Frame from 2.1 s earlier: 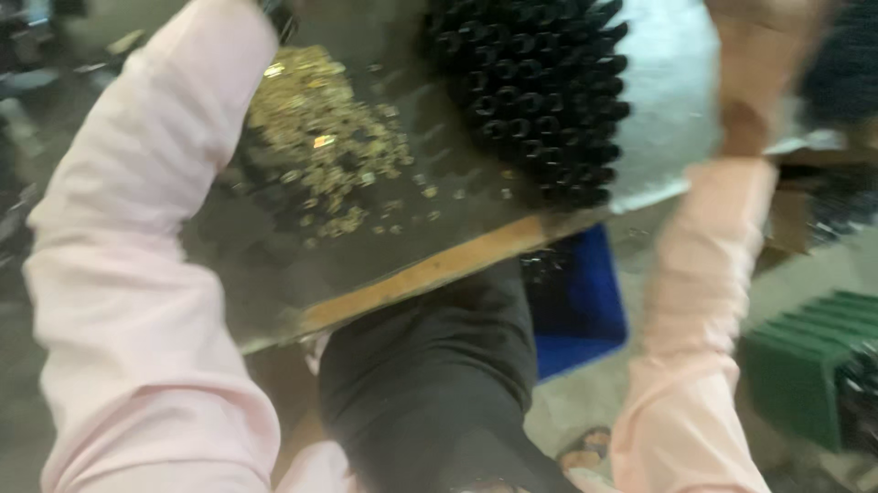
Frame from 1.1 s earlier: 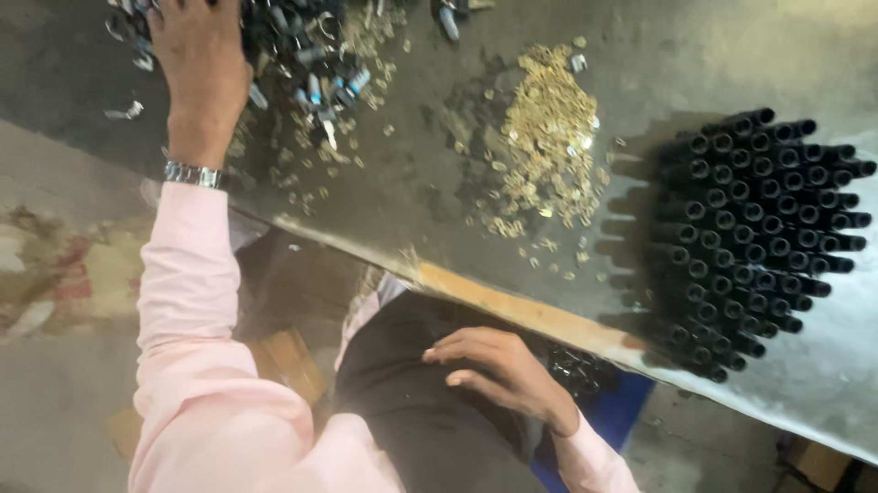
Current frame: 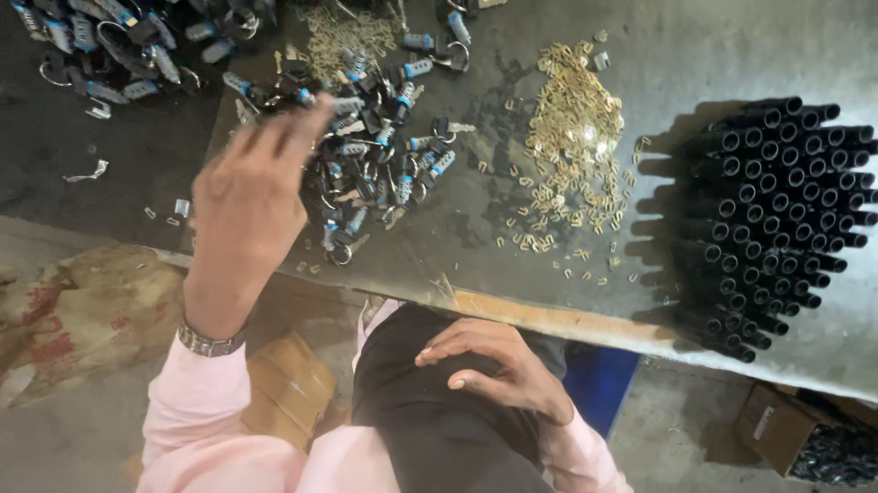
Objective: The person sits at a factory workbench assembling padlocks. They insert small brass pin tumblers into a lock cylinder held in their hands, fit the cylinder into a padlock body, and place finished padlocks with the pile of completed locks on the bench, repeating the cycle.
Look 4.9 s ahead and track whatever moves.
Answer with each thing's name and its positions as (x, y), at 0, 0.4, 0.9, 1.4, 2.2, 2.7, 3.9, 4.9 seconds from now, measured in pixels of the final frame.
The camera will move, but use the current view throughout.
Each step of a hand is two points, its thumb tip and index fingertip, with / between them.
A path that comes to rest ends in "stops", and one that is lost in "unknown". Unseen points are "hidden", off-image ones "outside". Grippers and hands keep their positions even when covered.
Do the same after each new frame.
silver and blue lock cylinder with keys: hidden (442, 167) (476, 217) (500, 341) (548, 342) (542, 343) (530, 344) (517, 375)
bunch of lock cylinders with keys: (359, 148) (348, 140) (342, 157) stops
left hand: (285, 167)/(321, 100) (433, 193)/(426, 165) (460, 231)/(456, 218) (498, 339)/(510, 327) (474, 332)/(477, 309) (514, 339)/(523, 331) (527, 345)/(532, 340) (524, 392)/(530, 371)
right hand: (449, 389)/(431, 361) (447, 395)/(434, 371) (491, 336)/(494, 307) (507, 337)/(483, 313) (556, 357)/(528, 333) (540, 363)/(530, 340) (526, 351)/(522, 346) (711, 352)/(732, 365)

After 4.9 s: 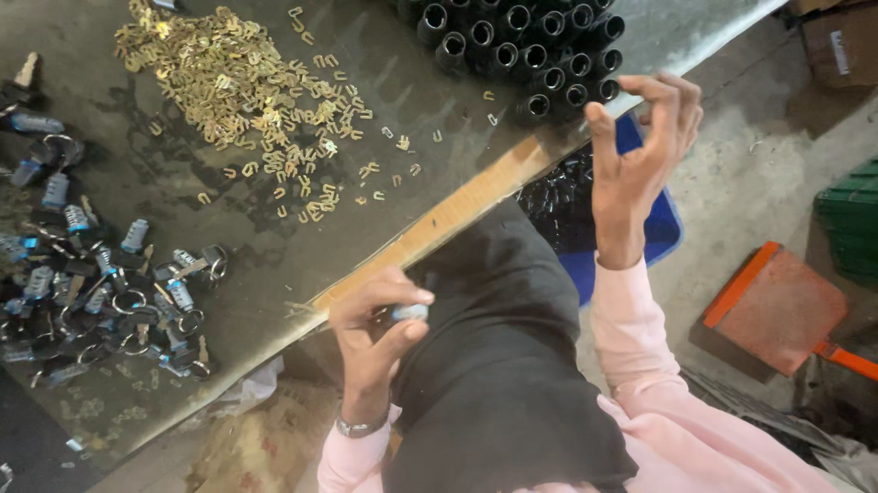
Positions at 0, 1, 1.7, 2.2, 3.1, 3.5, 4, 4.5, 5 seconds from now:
silver and blue lock cylinder with keys: (409, 314) (415, 312) (460, 303) hidden hidden hidden hidden hidden hidden
black tubular lock body: (608, 92) (470, 294) (471, 296) hidden hidden hidden hidden hidden hidden
silver and blue lock cylinder with keys: (180, 293) (180, 293) (180, 293) (180, 293) (485, 288) (438, 264) (435, 278) (439, 299) (420, 318)
left hand: (425, 323)/(425, 296) (405, 320)/(421, 315) (450, 315)/(445, 314) (277, 289)/(265, 271) (394, 282)/(335, 236) (374, 313)/(361, 310) (414, 291)/(400, 285) (433, 305)/(419, 290) (436, 328)/(417, 305)
right hand: (592, 102)/(624, 91) (502, 281)/(480, 275) (480, 269)/(488, 279) (561, 221)/(567, 211) (476, 286)/(460, 276) (450, 276)/(425, 264) (446, 291)/(449, 273) (452, 311)/(459, 291) (540, 136)/(575, 97)

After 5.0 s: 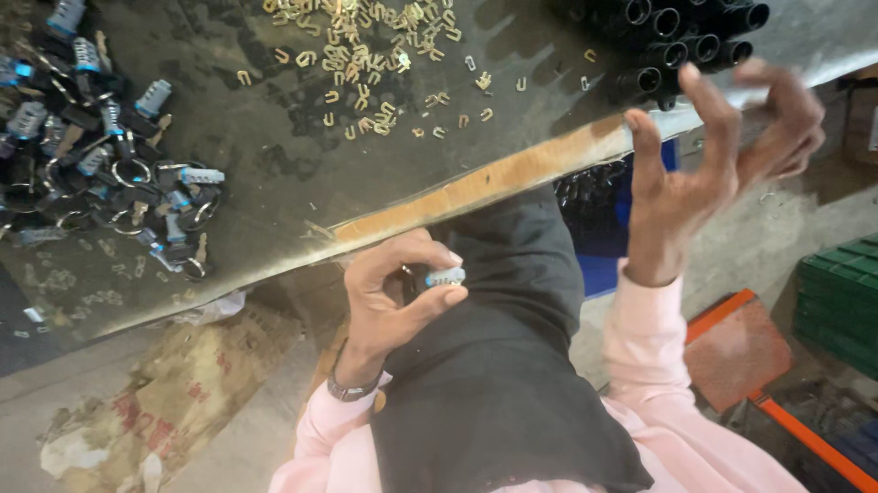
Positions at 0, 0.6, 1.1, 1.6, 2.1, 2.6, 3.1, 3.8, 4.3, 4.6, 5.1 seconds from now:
silver and blue lock cylinder with keys: (444, 277) (450, 265) (478, 260) (484, 277) hidden hidden hidden hidden hidden hidden hidden
black tubular lock body: hidden (565, 256) (511, 257) (502, 270) hidden hidden hidden hidden hidden hidden hidden
silver and blue lock cylinder with keys: (202, 175) (202, 175) (202, 175) (202, 175) (204, 173) (352, 243) (500, 274) (477, 240) (470, 244) (463, 233) (478, 229)
left hand: (460, 291)/(447, 262) (427, 276)/(447, 271) (458, 270)/(450, 256) (482, 281)/(480, 275) (218, 194)/(209, 157) (357, 240)/(320, 219) (421, 204)/(356, 148) (435, 242)/(378, 160) (405, 241)/(395, 232) (420, 258)/(415, 249) (448, 247)/(446, 235)
right hand: (626, 118)/(678, 86) (563, 272)/(572, 231) (520, 231)/(502, 244) (493, 238)/(500, 264) (606, 210)/(622, 182) (412, 282)/(439, 207) (489, 276)/(475, 261) (480, 252)/(460, 240) (468, 265)/(474, 240) (467, 250)/(465, 231) (494, 239)/(484, 223)

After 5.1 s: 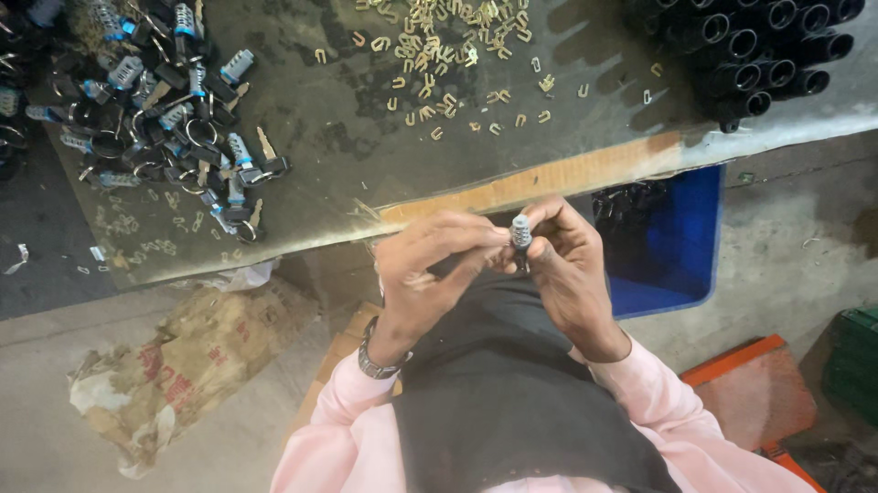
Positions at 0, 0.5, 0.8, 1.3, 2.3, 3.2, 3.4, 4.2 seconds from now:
silver and blue lock cylinder with keys: (521, 230) (511, 234) (518, 235) (518, 292) (513, 265) (516, 266) (517, 276) hidden
silver and blue lock cylinder with keys: (240, 149) (240, 149) (240, 149) (240, 149) (240, 149) (240, 149) (240, 149) (328, 199)
left hand: (489, 245)/(490, 232) (494, 240)/(490, 228) (500, 245)/(496, 229) (518, 291)/(519, 269) (495, 269)/(496, 264) (494, 299)/(501, 286) (516, 292)/(517, 275) (334, 203)/(332, 199)
right hand: (536, 242)/(526, 226) (517, 248)/(526, 236) (518, 252)/(530, 240) (603, 241)/(619, 235) (583, 261)/(562, 250) (525, 250)/(538, 268) (539, 249)/(543, 271) (504, 260)/(453, 263)

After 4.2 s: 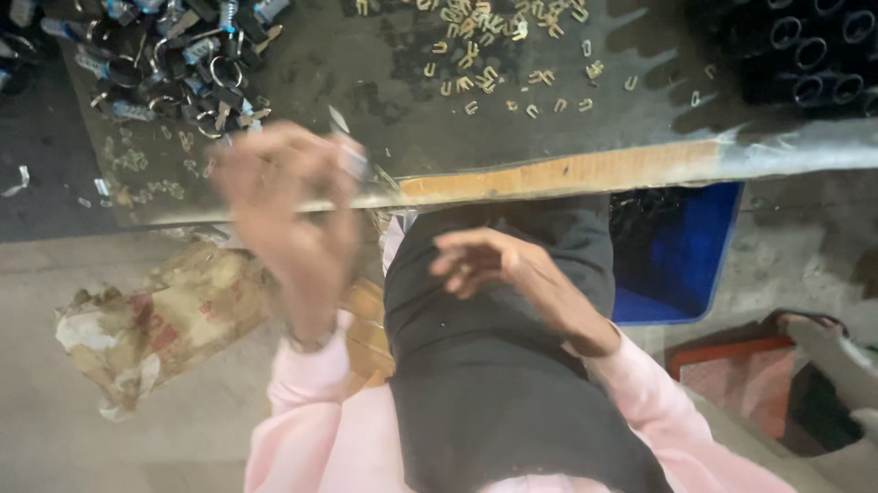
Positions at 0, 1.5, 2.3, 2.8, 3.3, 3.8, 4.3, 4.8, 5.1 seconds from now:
silver and blue lock cylinder with keys: (351, 162) (526, 228) (530, 258) (516, 251) (525, 265) (542, 239) (540, 258) (460, 217) (437, 205)
black tubular lock body: hidden hidden hidden hidden (639, 251) (573, 250) (565, 259) (529, 167) (510, 147)
left hand: (357, 167)/(355, 162) (504, 233)/(505, 215) (524, 260)/(521, 238) (521, 260)/(516, 235) (508, 253)/(519, 251) (516, 244)/(512, 231) (511, 270)/(518, 263) (439, 224)/(457, 223) (417, 216)/(435, 213)
right hand: (522, 250)/(466, 247) (527, 250)/(535, 235) (526, 282)/(543, 261) (740, 132)/(814, 97) (627, 280)/(664, 230) (592, 246)/(600, 234) (571, 231)/(583, 247) (519, 175)/(532, 137) (587, 160)/(621, 130)

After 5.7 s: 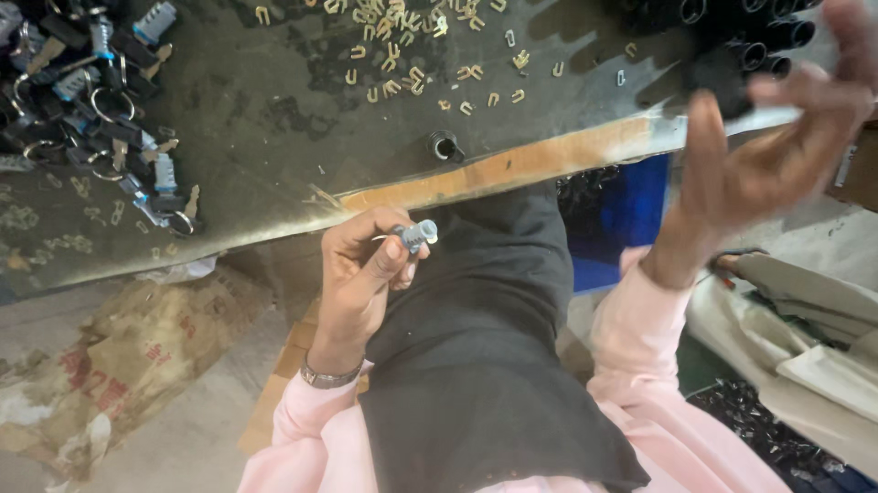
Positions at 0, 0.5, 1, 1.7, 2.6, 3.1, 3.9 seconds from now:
silver and blue lock cylinder with keys: (417, 236) (469, 247) hidden hidden hidden hidden hidden
black tubular lock body: (444, 147) (444, 147) (444, 147) (449, 147) (535, 145) (549, 186) (497, 218)
black tubular lock body: (723, 82) (519, 246) (523, 243) hidden hidden hidden hidden
left hand: (398, 242)/(413, 241) (451, 252)/(453, 247) (469, 282)/(481, 265) (455, 172)/(441, 124) (455, 175)/(439, 144) (442, 223)/(449, 180) (501, 244)/(493, 193)
right hand: (667, 100)/(736, 88) (549, 250)/(530, 223) (497, 226)/(509, 246) (515, 206)/(541, 169) (522, 160)/(541, 123) (522, 205)/(552, 169) (488, 231)/(507, 197)

